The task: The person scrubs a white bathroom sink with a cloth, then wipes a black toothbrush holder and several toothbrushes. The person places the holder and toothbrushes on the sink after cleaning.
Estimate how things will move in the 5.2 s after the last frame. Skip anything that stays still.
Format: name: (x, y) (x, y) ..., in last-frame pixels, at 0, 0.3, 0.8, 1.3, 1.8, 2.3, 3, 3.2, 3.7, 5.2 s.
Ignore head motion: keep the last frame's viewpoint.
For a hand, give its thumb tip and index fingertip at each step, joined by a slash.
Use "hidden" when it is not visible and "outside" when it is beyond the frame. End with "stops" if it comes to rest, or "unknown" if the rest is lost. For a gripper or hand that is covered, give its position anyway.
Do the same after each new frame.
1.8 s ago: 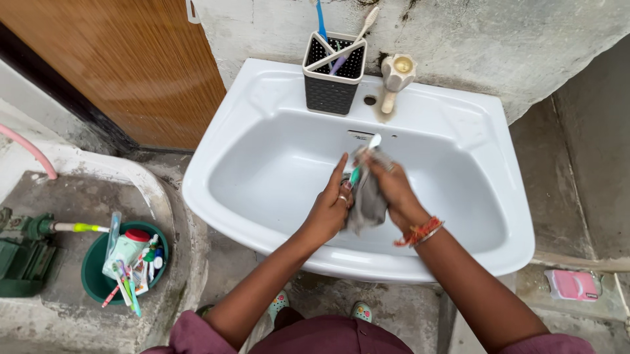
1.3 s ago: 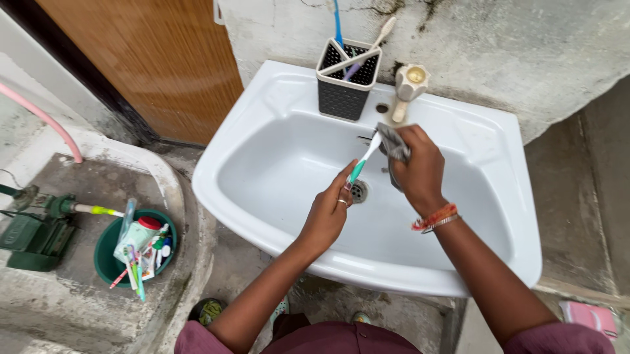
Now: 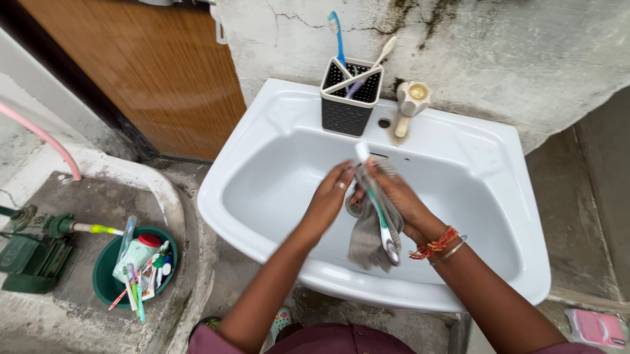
grey cloth: (370, 228) (383, 233) (395, 232) (406, 195) (396, 191) (354, 170) (123, 239) (133, 262) (192, 275) (330, 156)
green and white toothbrush with purple bristles: (380, 208) (391, 206) (353, 172) (314, 50) (328, 51) (342, 70) stops
mint toothbrush with pink bristles: (139, 298) (139, 298) (139, 298) (139, 298) (139, 298) (139, 298) (139, 298) (146, 294) (162, 285) (321, 159)
left hand: (354, 173)/(353, 166) (360, 158)/(383, 166) (331, 136)/(343, 139) outside (331, 21)/(324, 27) (319, 77)/(287, 64) (110, 258)/(101, 256) (113, 288)/(109, 283) (168, 307)/(173, 314) (304, 189)/(300, 192)
right hand: (375, 163)/(360, 180) (376, 167)/(370, 188) (366, 208)/(369, 209) (392, 176)/(388, 167) (377, 173)/(380, 170) (335, 161)/(340, 140) (129, 243)/(126, 235) (133, 262)/(132, 253) (181, 276)/(184, 269) (343, 112)/(325, 120)

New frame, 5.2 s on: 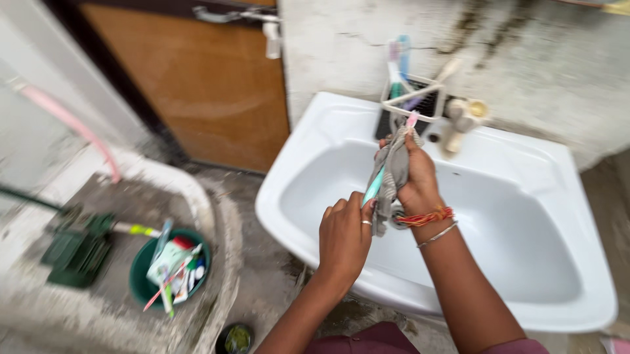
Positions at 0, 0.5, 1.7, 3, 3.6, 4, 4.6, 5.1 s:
grey cloth: (390, 175) (443, 191) (497, 200) (485, 221) (482, 215) (484, 233) (459, 234) (458, 233)
mint toothbrush with pink bristles: (380, 177) (435, 197) (449, 209) (475, 202) (475, 202) (480, 206) (421, 143) (443, 83)
left hand: (368, 207)/(362, 210) (410, 243)/(408, 225) (447, 187)/(463, 210) (462, 215)/(453, 226) (465, 217)/(454, 221) (462, 189)/(468, 181) (396, 100)/(409, 105) (434, 53)/(448, 57)
right hand: (407, 132)/(386, 140) (468, 163)/(437, 164) (508, 178)/(498, 169) (501, 186)/(476, 184) (492, 190)/(470, 187) (481, 204)/(465, 205) (447, 221)/(435, 216) (445, 207)/(438, 208)

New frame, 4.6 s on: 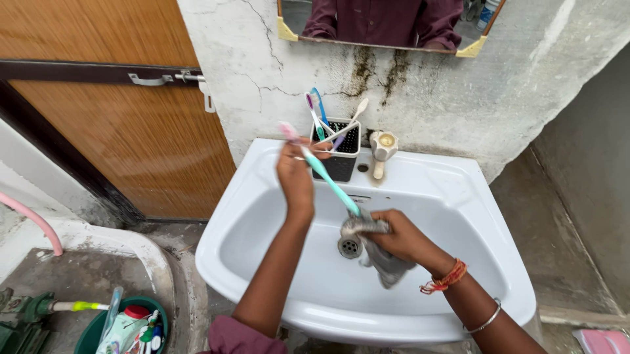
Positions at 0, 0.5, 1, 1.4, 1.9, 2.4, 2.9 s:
grey cloth: (377, 246) (384, 244) (380, 245) (303, 220) (111, 281) (115, 343) (152, 331)
mint toothbrush with pink bristles: (323, 172) (333, 120) (353, 125) (339, 130) hidden hidden hidden
left hand: (295, 139)/(309, 141) (324, 95)/(336, 97) (347, 125)/(339, 115) (272, 175)/(263, 161) (108, 307)/(85, 297) outside outside
right hand: (364, 236)/(355, 233) (369, 222)/(365, 224) (360, 228)/(356, 227) (285, 215)/(276, 195) (120, 285)/(99, 271) (128, 347)/(110, 336) (160, 335)/(148, 321)

